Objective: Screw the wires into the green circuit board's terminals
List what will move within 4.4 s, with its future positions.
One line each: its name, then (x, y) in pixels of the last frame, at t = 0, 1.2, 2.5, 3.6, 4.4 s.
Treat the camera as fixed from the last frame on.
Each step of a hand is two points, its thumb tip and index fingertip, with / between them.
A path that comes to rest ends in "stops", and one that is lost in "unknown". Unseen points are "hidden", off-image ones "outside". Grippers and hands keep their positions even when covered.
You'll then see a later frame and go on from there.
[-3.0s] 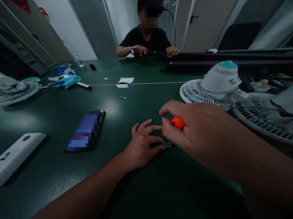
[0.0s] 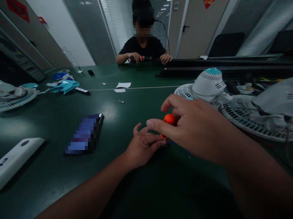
orange-handled screwdriver: (169, 120) (161, 123) (162, 127) stops
left hand: (162, 142)/(167, 144) (156, 148)/(159, 145) stops
right hand: (151, 121)/(164, 115) (153, 127)/(165, 130) (152, 128)/(158, 129) (148, 124)/(158, 129) (153, 128)/(155, 128)

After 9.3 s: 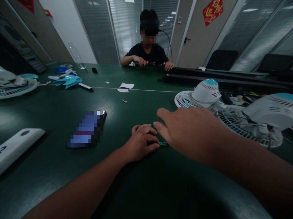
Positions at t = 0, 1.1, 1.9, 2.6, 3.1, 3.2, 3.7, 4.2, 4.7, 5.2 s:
right hand: (158, 123)/(164, 124) (152, 122)/(160, 123) (162, 126)/(157, 117) (161, 128)/(156, 117) (154, 125)/(160, 120) (153, 122)/(161, 122) (162, 127)/(162, 124) (163, 129)/(160, 124) (155, 125)/(164, 127) (164, 129)/(161, 125)

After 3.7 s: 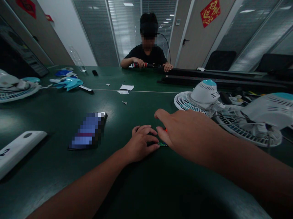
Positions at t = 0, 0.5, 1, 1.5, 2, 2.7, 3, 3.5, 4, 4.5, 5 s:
right hand: (162, 128)/(162, 124) (163, 130)/(160, 124) (155, 126)/(163, 128) (163, 130)/(161, 126) (164, 132)/(160, 122) (156, 125)/(164, 124) (162, 127)/(162, 119) (164, 130)/(157, 116) (155, 123)/(159, 117) (163, 127)/(156, 113) (163, 129)/(156, 111)

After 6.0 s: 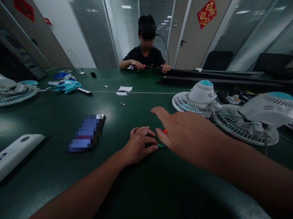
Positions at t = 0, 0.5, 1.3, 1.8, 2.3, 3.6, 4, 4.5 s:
right hand: (161, 130)/(154, 116) (161, 132)/(153, 116) (160, 128)/(156, 118) (161, 132)/(154, 118) (153, 126)/(161, 125) (150, 124)/(160, 123) (161, 128)/(157, 119) (160, 131)/(153, 117)

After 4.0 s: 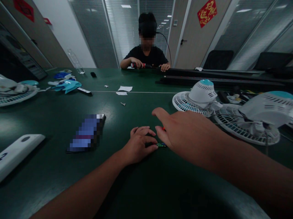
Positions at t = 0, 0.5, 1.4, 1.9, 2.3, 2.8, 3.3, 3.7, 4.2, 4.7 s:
right hand: (161, 128)/(157, 119) (160, 130)/(153, 116) (159, 130)/(154, 119) (159, 131)/(151, 117) (156, 130)/(151, 116) (161, 128)/(159, 123) (161, 132)/(155, 119) (161, 133)/(154, 120) (155, 128)/(156, 119) (161, 128)/(155, 116)

